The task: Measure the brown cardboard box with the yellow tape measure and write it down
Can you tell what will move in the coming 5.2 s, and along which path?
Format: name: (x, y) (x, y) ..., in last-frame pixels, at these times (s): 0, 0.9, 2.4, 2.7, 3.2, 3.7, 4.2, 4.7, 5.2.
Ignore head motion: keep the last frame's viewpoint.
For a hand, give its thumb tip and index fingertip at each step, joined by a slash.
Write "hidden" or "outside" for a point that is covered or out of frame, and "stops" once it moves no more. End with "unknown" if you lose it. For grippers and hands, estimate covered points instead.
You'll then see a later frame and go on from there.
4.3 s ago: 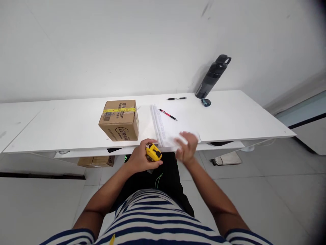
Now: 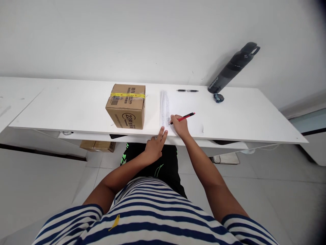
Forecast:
brown cardboard box: (127, 106) (127, 106) (127, 106) (127, 106) (127, 106) (127, 106) (127, 116) (130, 122) (130, 120)
yellow tape measure: hidden (157, 132) (154, 99) (132, 139) (124, 118) (154, 108) (148, 92) (103, 102) (143, 106)
red pen: (183, 118) (174, 120) stops
left hand: (160, 153)/(166, 132) (146, 141)/(143, 118) (107, 90)/(100, 100) (120, 68)/(114, 78) (131, 85)/(126, 95) (136, 103)/(139, 93) (110, 124)/(106, 108) (112, 113)/(110, 105) (111, 113)/(110, 105)
right hand: (171, 115)/(171, 123) (153, 151)/(155, 116) (149, 107)/(160, 86) (121, 145)/(122, 127) (109, 120)/(119, 105) (148, 115)/(161, 93) (141, 94)/(152, 82) (105, 108)/(99, 94) (141, 112)/(138, 96)

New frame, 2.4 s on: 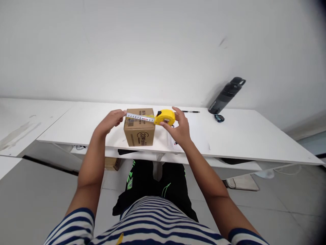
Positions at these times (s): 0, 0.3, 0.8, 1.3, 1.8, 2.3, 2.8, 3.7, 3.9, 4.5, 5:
brown cardboard box: (140, 128) (140, 128) (140, 128) (140, 128) (139, 132) (142, 137) stops
yellow tape measure: (166, 118) (149, 149) (140, 132) (166, 125) (161, 113) (124, 119) (156, 123) (151, 123) (140, 120) (176, 128) (149, 123)
left hand: (128, 111)/(122, 118) (140, 95)/(134, 102) (145, 107)/(140, 114) (153, 121)/(153, 113) (127, 138)/(123, 125) (130, 129)/(127, 122) (128, 129)/(127, 122) (129, 128)/(128, 121) (129, 128)/(128, 122) (129, 127)/(127, 121) (129, 128)/(124, 120)
right hand: (161, 124)/(170, 108) (139, 155)/(142, 139) (129, 133)/(137, 122) (161, 130)/(172, 113) (156, 114)/(164, 105) (125, 124)/(121, 113) (154, 128)/(151, 115) (150, 127)/(147, 116) (140, 125)/(137, 115) (175, 133)/(173, 120) (148, 128)/(145, 114)

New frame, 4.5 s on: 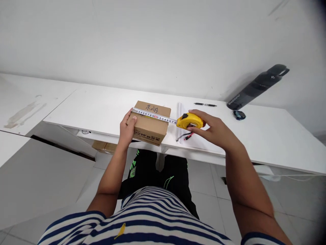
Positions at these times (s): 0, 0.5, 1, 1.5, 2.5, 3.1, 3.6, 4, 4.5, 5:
yellow tape measure: (190, 122) (159, 113) (198, 127) (176, 157) (175, 160) (174, 157) (174, 157) (175, 157) (175, 157) (178, 165)
red pen: (190, 135) (190, 135) (190, 135) (190, 135) (217, 136) (213, 136) (211, 136) (209, 136) (208, 136) (189, 131)
left hand: (135, 117)/(134, 109) (135, 117)/(129, 108) (160, 141)/(150, 125) (185, 158)/(181, 143) (181, 159)/(181, 140) (181, 159)/(180, 140) (181, 159)/(180, 140) (181, 159)/(180, 140) (181, 159)/(181, 141) (184, 167)/(186, 147)
right hand: (188, 128)/(187, 112) (157, 119)/(155, 102) (200, 133)/(208, 114) (203, 130)/(200, 122) (188, 131)/(193, 139) (190, 131)/(191, 139) (190, 131)/(192, 139) (191, 131)/(192, 139) (192, 131)/(194, 140) (193, 128)/(194, 123)

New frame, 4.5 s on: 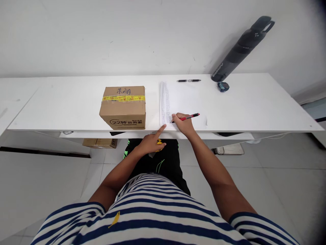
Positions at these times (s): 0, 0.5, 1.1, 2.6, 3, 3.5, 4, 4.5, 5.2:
brown cardboard box: (123, 108) (123, 108) (123, 108) (123, 108) (123, 108) (123, 108) (123, 108) (117, 114) (128, 121)
yellow tape measure: (159, 143) (159, 153) (143, 139) (152, 109) (120, 126) (118, 124) (154, 92) (129, 89) (106, 96)
red pen: (186, 117) (171, 114) (171, 118) stops
left hand: (165, 145)/(164, 126) (165, 154)/(166, 133) (126, 139)/(130, 136) (94, 87)/(91, 95) (131, 85)/(127, 91) (131, 87)/(128, 94) (125, 96)/(129, 86) (102, 127)/(100, 107) (112, 112)/(104, 101)
right hand: (172, 115)/(176, 123) (173, 111)/(175, 105) (133, 149)/(142, 131) (140, 118)/(152, 106) (104, 132)/(117, 112) (103, 130)/(116, 111) (150, 96)/(175, 70) (122, 95)/(134, 79) (104, 103)/(98, 83)

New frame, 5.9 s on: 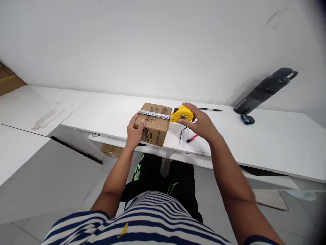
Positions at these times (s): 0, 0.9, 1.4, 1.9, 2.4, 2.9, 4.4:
yellow tape measure: (182, 114) (181, 116) (180, 115) (181, 114) (193, 125) (182, 163) (182, 155)
red pen: (192, 138) (192, 138) (192, 138) (192, 138) (192, 138) (192, 138) (206, 139)
left hand: (143, 119)/(140, 112) (147, 123)/(143, 113) (145, 133)/(139, 120) (144, 131)/(139, 114) (159, 158)/(147, 124) (187, 170)/(180, 159) (185, 160)/(181, 151)
right hand: (178, 121)/(180, 105) (175, 122)/(177, 111) (175, 121)/(176, 107) (174, 120)/(176, 106) (183, 129)/(200, 115) (205, 133)/(204, 124) (191, 133)/(193, 142)

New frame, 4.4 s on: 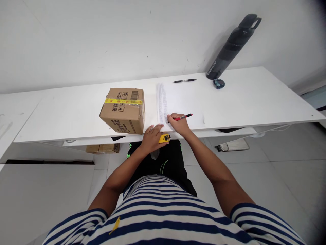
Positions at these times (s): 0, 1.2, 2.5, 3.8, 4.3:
yellow tape measure: (165, 139) (165, 139) (151, 139) (152, 101) (152, 102)
red pen: (181, 118) (183, 117) (156, 122) stops
left hand: (168, 143)/(163, 135) (169, 142)/(163, 135) (139, 160)/(154, 132) (110, 101)/(107, 107) (109, 100)/(109, 107)
right hand: (167, 116)/(171, 123) (169, 116)/(175, 123) (151, 164)/(148, 133) (150, 109)/(152, 89) (150, 111)/(158, 86)

